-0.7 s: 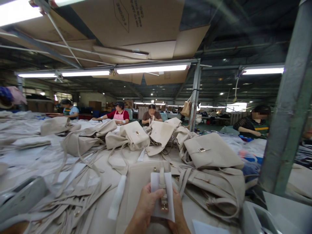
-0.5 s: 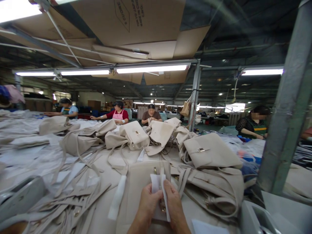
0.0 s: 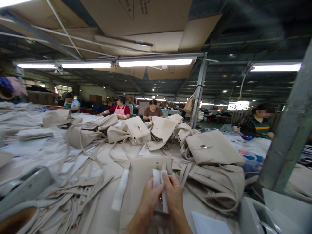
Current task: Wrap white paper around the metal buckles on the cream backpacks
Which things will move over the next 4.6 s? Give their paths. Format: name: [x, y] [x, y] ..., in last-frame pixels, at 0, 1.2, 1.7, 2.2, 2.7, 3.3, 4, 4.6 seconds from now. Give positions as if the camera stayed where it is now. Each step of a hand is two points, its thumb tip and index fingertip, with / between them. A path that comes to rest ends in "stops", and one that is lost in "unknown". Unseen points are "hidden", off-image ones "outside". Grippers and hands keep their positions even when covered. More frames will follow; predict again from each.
cream backpack: [146, 192] [147, 191] [147, 192] [143, 200] [144, 203] [148, 200] [145, 199] [146, 199]
white wrapping paper: [160, 189] [162, 190] [159, 189] [161, 191] [162, 192] [161, 194] [158, 196] [157, 195]
left hand: [167, 185]/[164, 182] [162, 181]/[161, 181] [165, 177]/[164, 183] [164, 179]/[163, 185] [163, 180]/[163, 185] [162, 180]/[162, 188] [159, 174]/[161, 185] [158, 174]/[159, 186]
right hand: [163, 173]/[163, 182] [163, 174]/[163, 183] [162, 169]/[163, 180] outside outside [165, 182]/[172, 190] [162, 182]/[168, 188] [157, 181]/[162, 186]

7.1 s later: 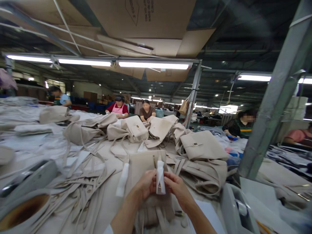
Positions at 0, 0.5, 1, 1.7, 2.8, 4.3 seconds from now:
cream backpack: [149, 189] [147, 188] [146, 192] [145, 191] [142, 188] [146, 191]
left hand: [160, 170]/[161, 174] [159, 179]/[162, 184] [156, 179]/[160, 184] [159, 182]/[159, 185] [159, 183]/[157, 190] [163, 192]/[164, 189]
right hand: [162, 176]/[161, 173] [158, 181]/[158, 183] [157, 181]/[158, 187] [154, 174]/[155, 181] [246, 216]/[251, 225] [160, 189]/[163, 195]

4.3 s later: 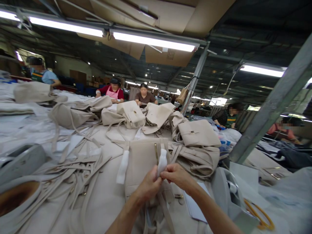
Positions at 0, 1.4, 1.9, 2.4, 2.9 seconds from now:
left hand: [165, 177]/[166, 174] [162, 168]/[164, 163] [161, 167]/[145, 160] [160, 167]/[143, 161] [162, 171]/[149, 159]
right hand: [163, 175]/[165, 180] [161, 177]/[159, 178] [160, 169]/[157, 172] [158, 167]/[153, 161] [160, 168]/[156, 165]

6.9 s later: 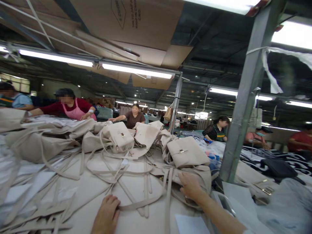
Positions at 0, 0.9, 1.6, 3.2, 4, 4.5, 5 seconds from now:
cream backpack: [188, 184] [158, 158] outside [115, 194] [139, 222] [150, 223] outside
left hand: [116, 210]/[122, 206] [105, 190]/[107, 188] [109, 192]/[119, 204] unknown
right hand: [185, 187]/[179, 177] [170, 154]/[167, 158] [158, 203]/[152, 191] outside unknown

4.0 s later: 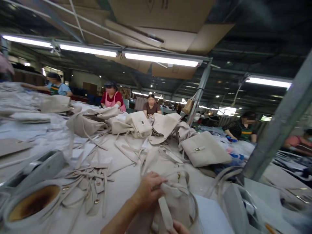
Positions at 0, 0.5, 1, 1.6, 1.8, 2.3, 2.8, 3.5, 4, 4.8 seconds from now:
cream backpack: [166, 185] [170, 183] [164, 194] stops
cream strap with metal stud: hidden [168, 216] [162, 233] outside outside outside outside outside outside outside
left hand: [165, 191]/[170, 183] [168, 184]/[171, 184] [163, 223]/[166, 219] outside outside outside outside outside [161, 230]/outside [162, 214]/[161, 223]

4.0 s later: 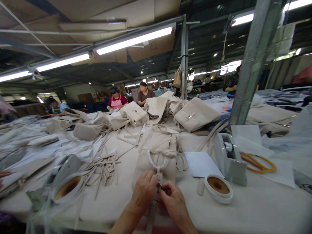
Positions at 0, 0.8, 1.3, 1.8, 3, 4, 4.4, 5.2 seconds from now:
cream strap with metal stud: [157, 190] [150, 199] [149, 209] [149, 194] [151, 181] stops
left hand: [153, 179]/[156, 185] [152, 170]/[153, 175] [159, 177]/[156, 178] [157, 170]/[157, 173] [155, 164]/[157, 167] stops
right hand: [158, 189]/[161, 193] [149, 214]/[149, 211] unknown

